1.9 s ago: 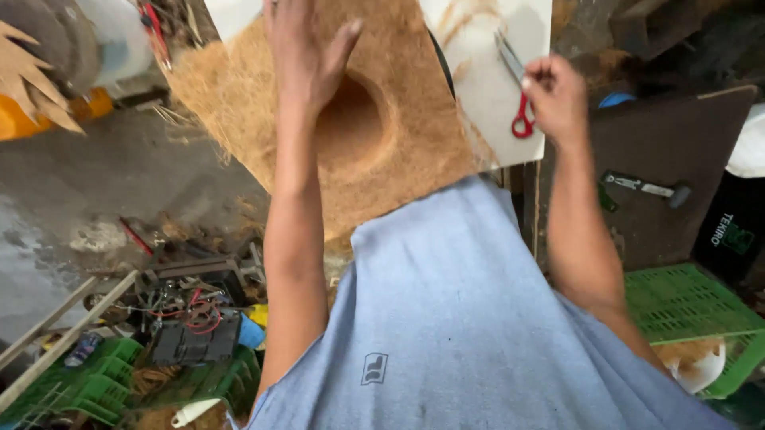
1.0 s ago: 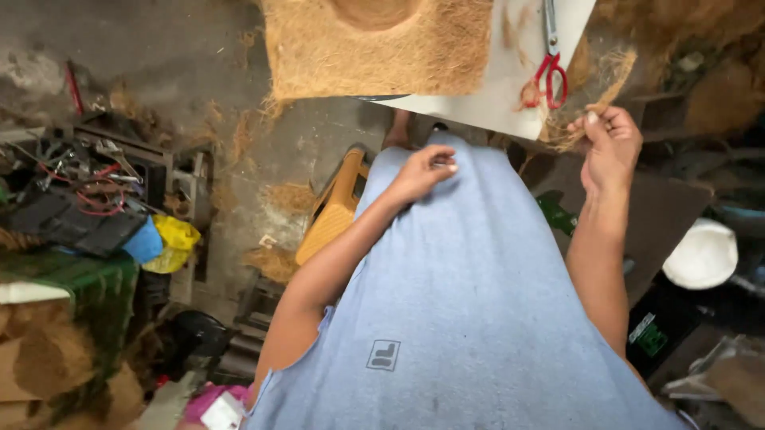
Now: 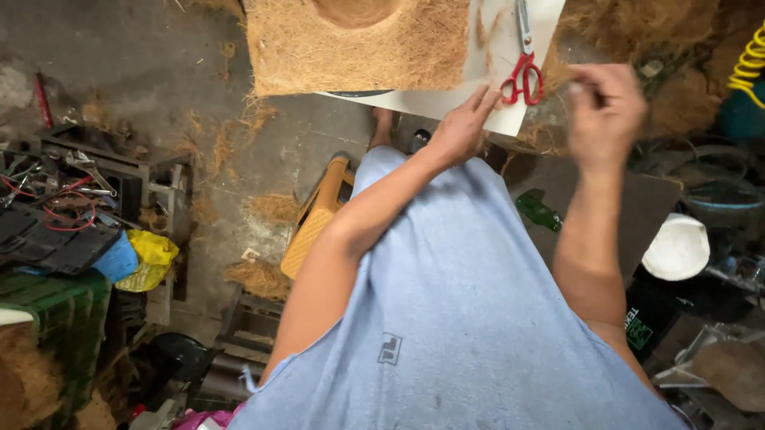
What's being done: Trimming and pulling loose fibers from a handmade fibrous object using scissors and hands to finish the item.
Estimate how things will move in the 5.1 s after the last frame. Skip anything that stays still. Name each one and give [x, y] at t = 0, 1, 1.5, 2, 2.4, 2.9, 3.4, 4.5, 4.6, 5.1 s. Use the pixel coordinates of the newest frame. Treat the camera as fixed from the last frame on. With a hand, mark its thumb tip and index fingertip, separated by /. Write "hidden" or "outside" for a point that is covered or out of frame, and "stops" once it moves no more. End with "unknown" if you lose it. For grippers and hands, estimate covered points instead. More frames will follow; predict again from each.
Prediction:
thin strand of coconut fiber: [502, 100] [447, 100] [451, 100] [440, 91] [435, 89] [446, 86] [444, 85] [440, 84] [438, 86] [474, 79]
left hand: [481, 135]/[497, 95] [417, 100]/[416, 101] [418, 110]/[417, 111] [407, 98]/[406, 97] [399, 96]/[397, 94] [415, 94]/[431, 73] [416, 81]/[425, 83] [425, 78]/[425, 88] [423, 77]/[427, 87] [444, 82]/[437, 89]
right hand: [576, 85]/[572, 75] [477, 107]/[474, 94] [489, 101]/[483, 94] [475, 97]/[471, 85] [468, 87]/[462, 86] [462, 83]/[464, 90] [460, 84]/[468, 74] [448, 81]/[459, 75] [449, 81]/[460, 77] [493, 58]/[496, 53]

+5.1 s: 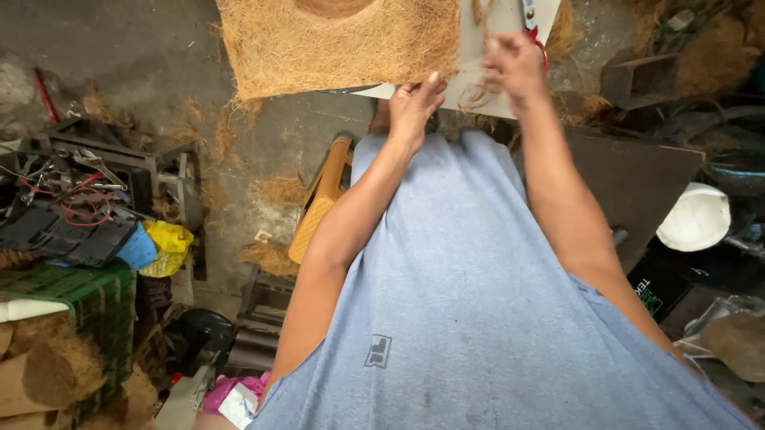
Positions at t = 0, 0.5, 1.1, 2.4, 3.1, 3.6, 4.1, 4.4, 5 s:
coconut fiber hat with square brim: [341, 42] [338, 41] [332, 42] [329, 18] stops
bunch of coconut fiber trimmings: hidden hidden hidden [524, 35] outside outside outside outside outside
left hand: [434, 75]/[428, 79] [445, 73]/[444, 73] [445, 75]/[442, 74] [506, 91]/[505, 74] [516, 48]/[503, 25] outside outside outside outside
right hand: [486, 46]/[491, 37] [468, 64]/[467, 67] [508, 62]/[506, 55] [524, 44]/[528, 41] [550, 9]/[553, 3] [596, 20]/[588, 5] outside outside outside

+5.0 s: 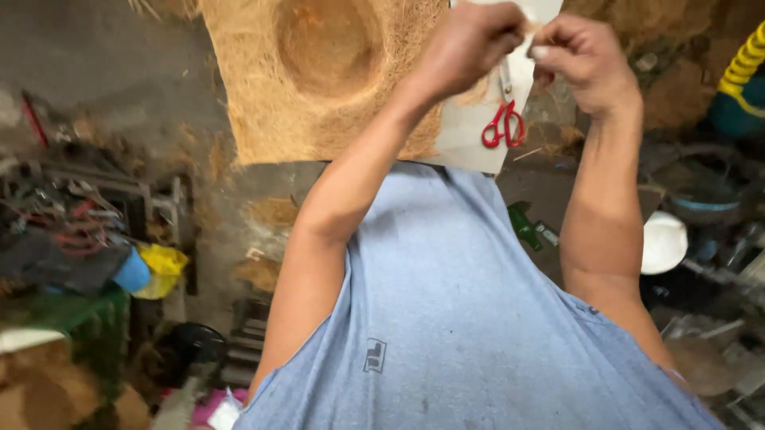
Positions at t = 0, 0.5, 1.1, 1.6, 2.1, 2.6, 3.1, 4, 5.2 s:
bunch of coconut fiber trimmings: [530, 29] [500, 40] [497, 34] stops
short wisp of coconut fiber: hidden [418, 95] [451, 125] [437, 144] [445, 160] [440, 150] [442, 143] stops
left hand: [515, 34]/[515, 40] [429, 101]/[423, 109] [464, 136]/[442, 120] [422, 157]/[416, 151] [440, 177]/[435, 165] [427, 162]/[420, 163] [433, 156]/[431, 157] [436, 142]/[426, 146] [439, 133]/[444, 130]
right hand: [533, 55]/[535, 56] [505, 75]/[508, 49] [464, 127]/[460, 132] [450, 131]/[450, 131] [456, 150]/[450, 146] [453, 133]/[448, 131] [456, 126]/[447, 124] [448, 127]/[445, 125] [447, 145]/[446, 140]

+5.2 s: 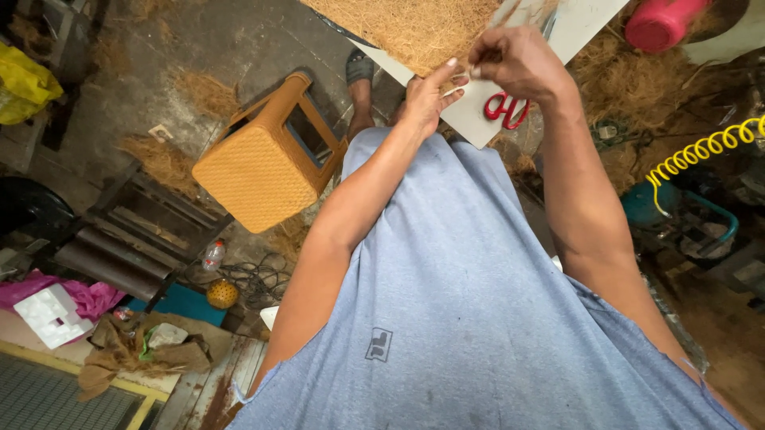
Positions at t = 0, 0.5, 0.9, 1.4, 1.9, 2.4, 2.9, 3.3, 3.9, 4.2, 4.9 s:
coconut fiber hat with square brim: [412, 26] [412, 26] [412, 26] [412, 26] [407, 16] [406, 1] outside outside outside outside outside
left hand: [456, 63]/[460, 65] [448, 65]/[456, 66] [447, 80]/[427, 80] [447, 82]/[437, 86] [461, 64]/[456, 74] [460, 60]/[454, 79] [455, 57]/[450, 55] [440, 61]/[427, 59] [428, 68]/[411, 61] [396, 73]/[378, 60] [352, 80]/[329, 66]
right hand: [467, 70]/[469, 65] [464, 67]/[465, 63] [463, 57]/[471, 51] [468, 60]/[470, 55] [467, 53]/[471, 44] [466, 49]/[479, 52] [466, 32]/[473, 48] [447, 42]/[453, 52] [432, 60]/[439, 68] [523, 49]/[521, 41] outside

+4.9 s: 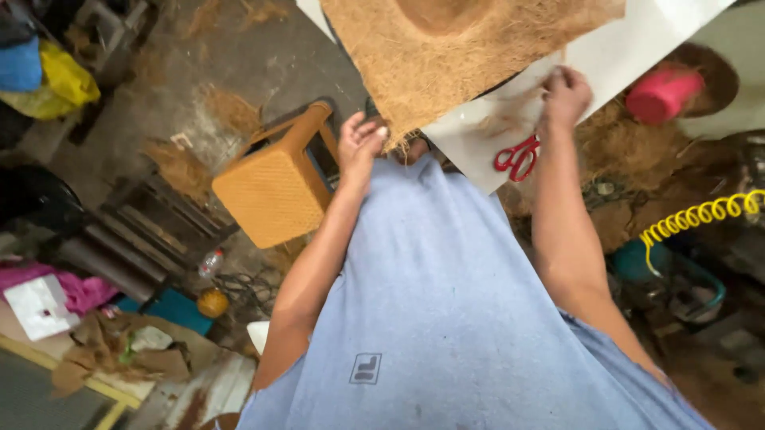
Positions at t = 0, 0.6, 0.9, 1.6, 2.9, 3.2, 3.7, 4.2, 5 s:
bunch of coconut fiber trimmings: [559, 66] [548, 90] [443, 117] [433, 98] [448, 96] [455, 90] hidden hidden hidden
left hand: [382, 128]/[362, 112] [366, 107]/[354, 97] [344, 107]/[323, 93] [420, 103]/[419, 89] [414, 98]/[428, 98] [416, 107]/[441, 93] [414, 104]/[444, 91] [513, 137]/[514, 92] [468, 104]/[474, 103]
right hand: [553, 71]/[556, 64] [563, 123]/[571, 112] [474, 121]/[474, 113] [455, 97]/[450, 95] [475, 86]/[475, 85] [477, 81]/[476, 81] [494, 75]/[493, 74] [567, 65]/[577, 61] [530, 83]/[526, 86]

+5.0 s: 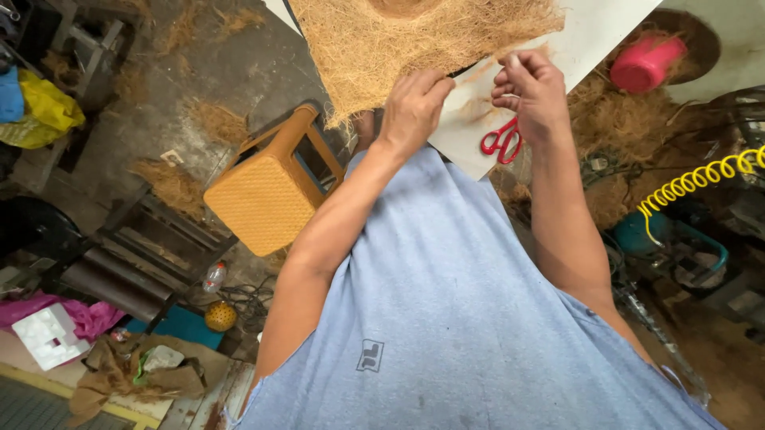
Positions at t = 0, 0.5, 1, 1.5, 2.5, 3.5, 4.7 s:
coconut fiber hat with square brim: [406, 42] [406, 42] [406, 42] [406, 42] [406, 42] [405, 33] [423, 14]
left hand: [447, 88]/[452, 86] [442, 76]/[437, 68] [458, 93]/[469, 81] [429, 88]/[433, 72] [437, 81]/[462, 68] [422, 81]/[477, 52] [419, 125]/[459, 75]
right hand: [505, 60]/[502, 64] [483, 73]/[486, 68] [476, 88]/[468, 78] [488, 61]/[486, 63] [493, 53]/[495, 52] [546, 32]/[545, 29] [543, 61]/[549, 52]

